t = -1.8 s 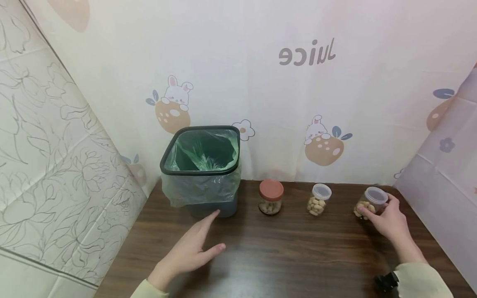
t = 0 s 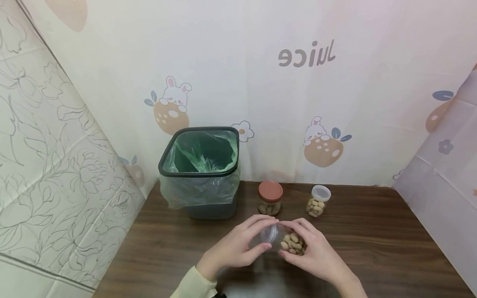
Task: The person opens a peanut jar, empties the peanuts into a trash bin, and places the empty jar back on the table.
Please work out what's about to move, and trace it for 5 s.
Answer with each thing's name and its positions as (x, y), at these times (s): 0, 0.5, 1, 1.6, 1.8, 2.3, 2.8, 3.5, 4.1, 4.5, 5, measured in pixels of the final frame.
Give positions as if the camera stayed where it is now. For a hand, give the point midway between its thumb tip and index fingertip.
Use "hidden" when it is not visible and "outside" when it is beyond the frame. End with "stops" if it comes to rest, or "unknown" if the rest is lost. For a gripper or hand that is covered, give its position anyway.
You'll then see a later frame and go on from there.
translucent round jar lid: (269, 234) (265, 234) (263, 233) (263, 234) (262, 234) (261, 232) (259, 230) (259, 231) (260, 233) (263, 236) (263, 238)
left hand: (282, 236) (278, 236) (276, 235) (276, 236) (275, 236) (273, 234) (273, 232) (274, 231) (274, 231) (273, 233) (273, 239)

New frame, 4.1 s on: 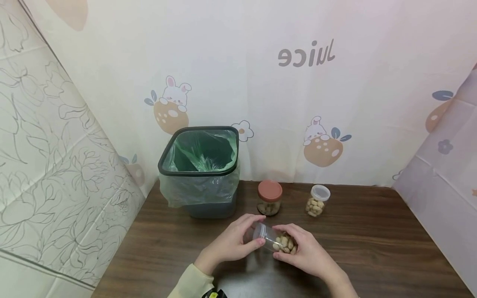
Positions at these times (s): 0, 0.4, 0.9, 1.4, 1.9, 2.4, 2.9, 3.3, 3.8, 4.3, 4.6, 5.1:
left hand: (273, 231) (272, 233) (271, 238) (270, 238) (271, 241) (271, 240) (274, 235) (274, 235) (273, 234) (273, 231) (274, 234) (274, 241)

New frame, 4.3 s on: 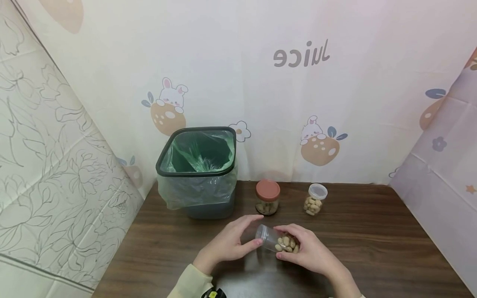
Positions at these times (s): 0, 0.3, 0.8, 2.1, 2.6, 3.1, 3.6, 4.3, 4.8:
left hand: (271, 230) (272, 233) (273, 240) (272, 241) (272, 239) stops

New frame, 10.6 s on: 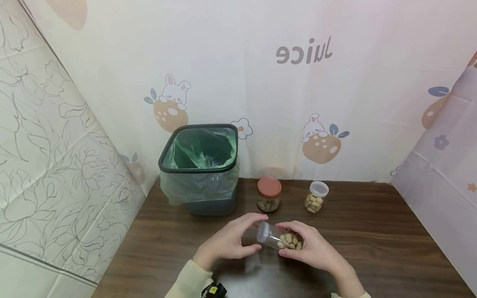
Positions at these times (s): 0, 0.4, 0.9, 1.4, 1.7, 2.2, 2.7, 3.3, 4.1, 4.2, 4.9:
translucent round jar lid: (263, 232) (263, 233) (263, 234) (262, 234) (262, 233) (261, 232) (260, 230) (257, 229) (249, 224) (248, 225) (243, 230)
left hand: (272, 235) (272, 236) (272, 237) (273, 236) (274, 236) (273, 233) (271, 232) (269, 230) (261, 225) (260, 225) (254, 230)
right hand: (285, 241) (285, 240) (286, 241) (286, 241) (286, 241) (285, 241) (285, 241) (286, 240) (291, 237) stops

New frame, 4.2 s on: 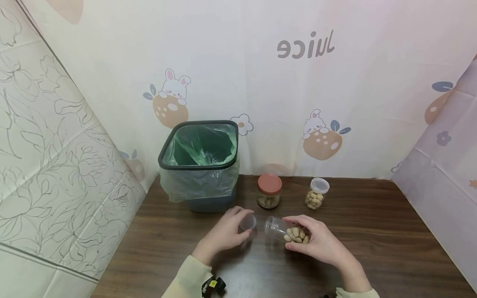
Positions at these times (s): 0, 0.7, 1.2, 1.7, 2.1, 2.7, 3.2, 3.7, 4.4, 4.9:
clear plastic peanut jar: (288, 231) (289, 230) (290, 230) (291, 230) (292, 230) (295, 226) (296, 202) (290, 184) (264, 139) (241, 126)
left hand: (260, 222) (255, 228) (254, 229) (254, 229) (250, 224) (202, 211) (164, 168) (176, 151) stops
right hand: (293, 234) (294, 233) (294, 233) (296, 232) (296, 232) (301, 227) (303, 204) (296, 185) (271, 139) (250, 127)

